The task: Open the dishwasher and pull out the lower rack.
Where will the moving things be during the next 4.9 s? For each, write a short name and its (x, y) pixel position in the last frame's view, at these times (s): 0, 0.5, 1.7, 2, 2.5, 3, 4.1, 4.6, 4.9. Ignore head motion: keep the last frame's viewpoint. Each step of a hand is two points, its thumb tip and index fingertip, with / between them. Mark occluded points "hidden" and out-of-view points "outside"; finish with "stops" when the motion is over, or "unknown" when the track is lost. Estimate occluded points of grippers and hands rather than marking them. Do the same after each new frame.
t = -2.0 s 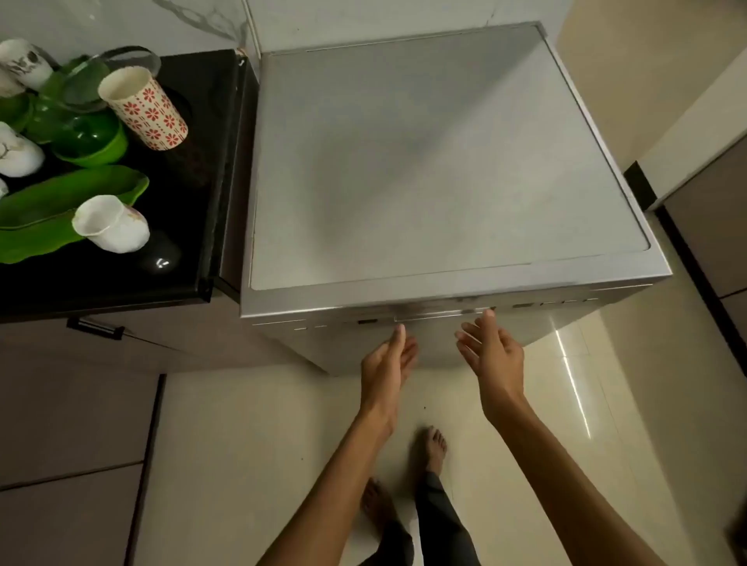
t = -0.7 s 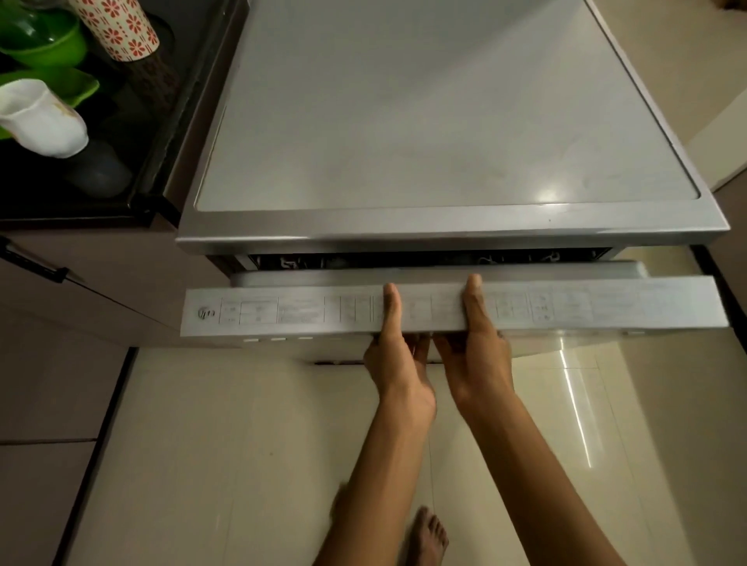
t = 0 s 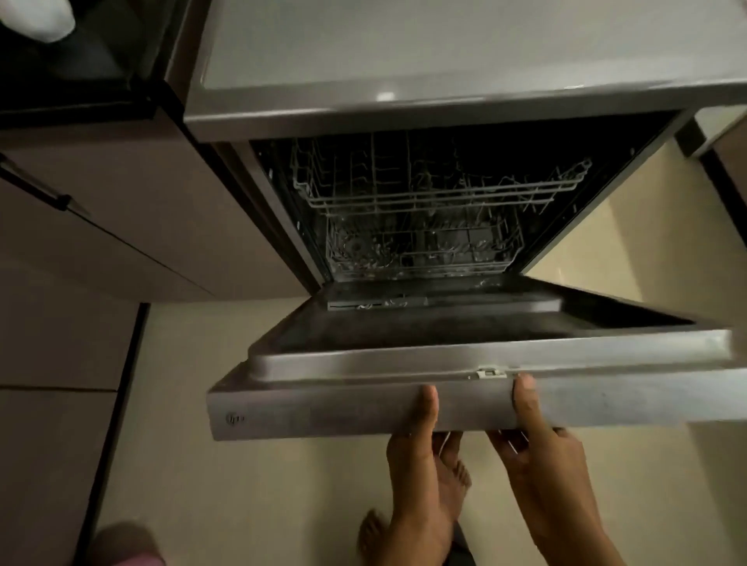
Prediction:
silver dishwasher door: (458, 356) (466, 394) (439, 413) (436, 408) stops
lower wire dishwasher rack: (423, 243) (423, 243) (423, 243) (423, 243) (423, 243) (423, 243) (425, 262) (429, 301) (432, 332)
left hand: (439, 390)/(430, 390) (421, 485)/(408, 492) outside/(419, 544) (418, 554)/(404, 517) (406, 516)/(402, 500) (421, 316)/(412, 285) (429, 329)/(419, 296) (440, 396)/(425, 363) (445, 444)/(429, 409)
right hand: (523, 383)/(512, 384) (498, 499)/(497, 508) (458, 539)/(460, 501) (450, 533)/(452, 498) (443, 510)/(445, 499) (441, 307)/(447, 283) (450, 325)/(449, 293) (461, 395)/(458, 360) (468, 444)/(465, 406)

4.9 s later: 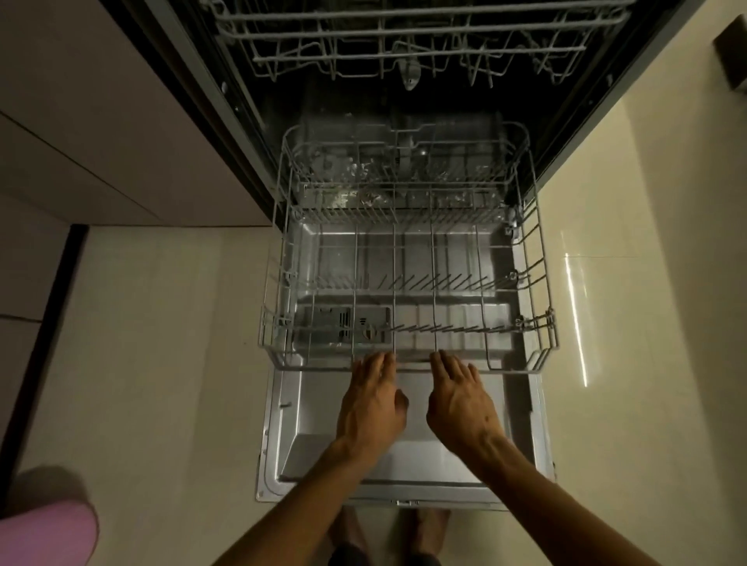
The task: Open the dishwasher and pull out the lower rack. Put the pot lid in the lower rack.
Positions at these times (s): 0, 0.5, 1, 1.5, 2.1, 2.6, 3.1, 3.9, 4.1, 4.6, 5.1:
lower wire dishwasher rack: (406, 259) (406, 303) (406, 307) (391, 296) stops
left hand: (405, 386)/(390, 343) (404, 440)/(390, 396) (405, 448)/(381, 401) (351, 338)/(303, 274) unknown
right hand: (435, 389)/(437, 343) (435, 452)/(437, 401) (421, 438)/(433, 395) (363, 321)/(389, 258) unknown

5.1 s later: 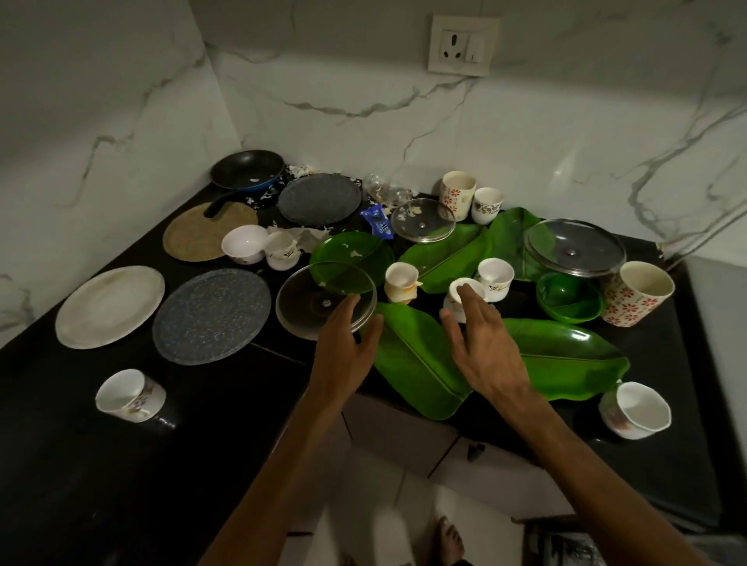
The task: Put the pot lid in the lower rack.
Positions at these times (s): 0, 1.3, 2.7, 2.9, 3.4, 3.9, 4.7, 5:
small glass pot lid: (423, 219) (422, 221) (450, 199) (473, 208) (538, 261) (558, 335) outside outside
medium glass pot lid: (326, 300) (326, 300) (336, 246) (367, 264) (434, 306) (430, 371) outside outside
left hand: (381, 317)/(360, 292) (314, 304)/(299, 290) (356, 249)/(360, 268) (380, 248)/(395, 244) (447, 288)/(459, 266) (446, 361)/(464, 340) outside outside
right hand: (443, 313)/(459, 289) (425, 236)/(427, 238) (470, 215)/(469, 202) (495, 228)/(494, 211) (562, 280)/(563, 256) (584, 362)/(585, 334) outside outside

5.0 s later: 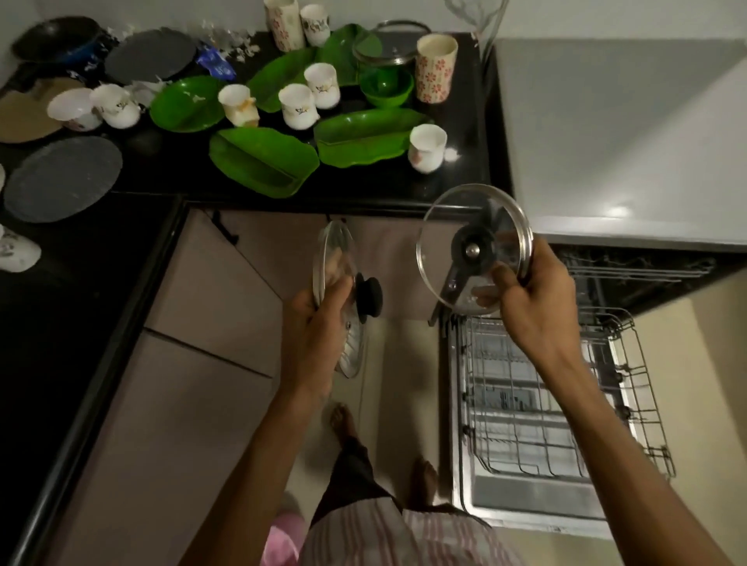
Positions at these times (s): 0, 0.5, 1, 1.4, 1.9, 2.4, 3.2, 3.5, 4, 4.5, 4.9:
small glass pot lid: (473, 250) (554, 366) (668, 478) outside (733, 487) (706, 465) (682, 455) (678, 455) (668, 451) (657, 446) (659, 444)
medium glass pot lid: (340, 298) (404, 404) (472, 471) (592, 509) (596, 461) (594, 434) (608, 438) (607, 440) (607, 442) (608, 447) (612, 447)
left hand: (356, 273)/(359, 289) (423, 391)/(425, 358) (492, 456)/(494, 430) (603, 491)/(620, 481) (609, 454)/(620, 443) (601, 428)/(604, 412) (615, 434)/(613, 415) (617, 436)/(611, 417) (615, 439)/(611, 420) (618, 443)/(613, 424) (623, 445)/(615, 425)
right hand: (501, 267)/(497, 243) (582, 390)/(583, 359) (693, 499)/(693, 468) outside outside (716, 473)/(719, 469) (685, 457)/(687, 454) (679, 457)/(682, 453) (671, 450)/(674, 446) (661, 443)/(661, 439) (659, 440)/(660, 441)

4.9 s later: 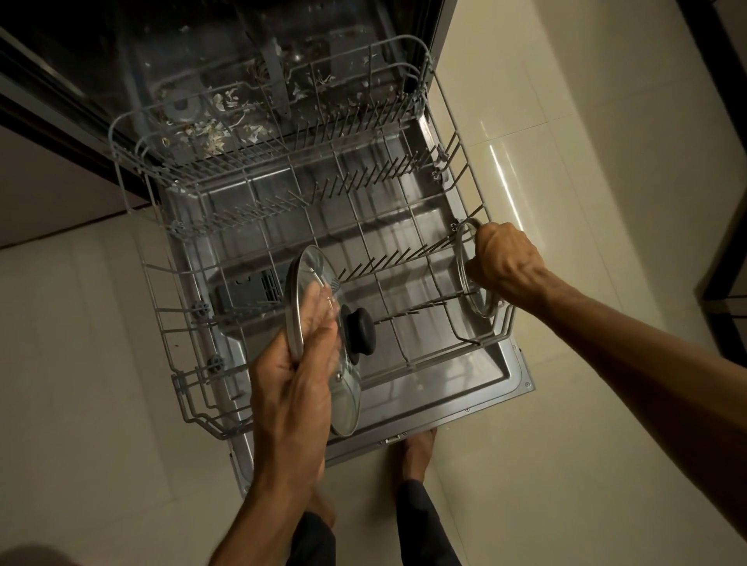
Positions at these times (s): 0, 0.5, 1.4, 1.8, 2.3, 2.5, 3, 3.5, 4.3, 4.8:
medium glass pot lid: (326, 338) (333, 334) (473, 360) (524, 360) (491, 292) (483, 289) (465, 277) (448, 269) (440, 267) (440, 267)
left hand: (331, 329)/(324, 281) (341, 324)/(332, 284) (549, 410)/(534, 337) (612, 421)/(582, 322) (534, 366)/(501, 316) (522, 358)/(498, 321) (498, 332)/(481, 313) (484, 313)/(484, 321) (382, 310)/(361, 277) (83, 303)/(47, 226)
right hand: (484, 258)/(481, 260) (480, 239)/(481, 238) (487, 318)/(469, 373) (553, 331)/(549, 349) (499, 278)/(508, 264) (486, 271)/(496, 258) (468, 257)/(471, 252) (454, 240)/(454, 238) (427, 295)/(458, 261) (113, 238)/(181, 153)

